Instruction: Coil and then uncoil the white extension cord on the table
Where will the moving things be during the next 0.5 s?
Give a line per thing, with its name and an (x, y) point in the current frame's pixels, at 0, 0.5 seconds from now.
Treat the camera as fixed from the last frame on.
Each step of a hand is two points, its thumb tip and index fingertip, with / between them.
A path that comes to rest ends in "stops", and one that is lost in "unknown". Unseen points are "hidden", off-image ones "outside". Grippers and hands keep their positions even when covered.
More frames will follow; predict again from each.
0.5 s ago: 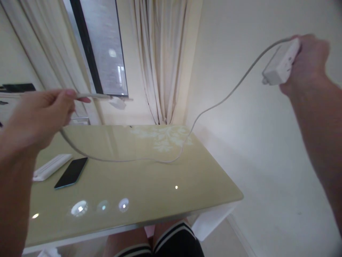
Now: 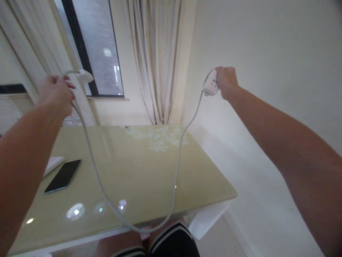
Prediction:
white extension cord: (144, 231) (146, 110)
right hand: (225, 64)/(218, 74) (202, 106)/(205, 113)

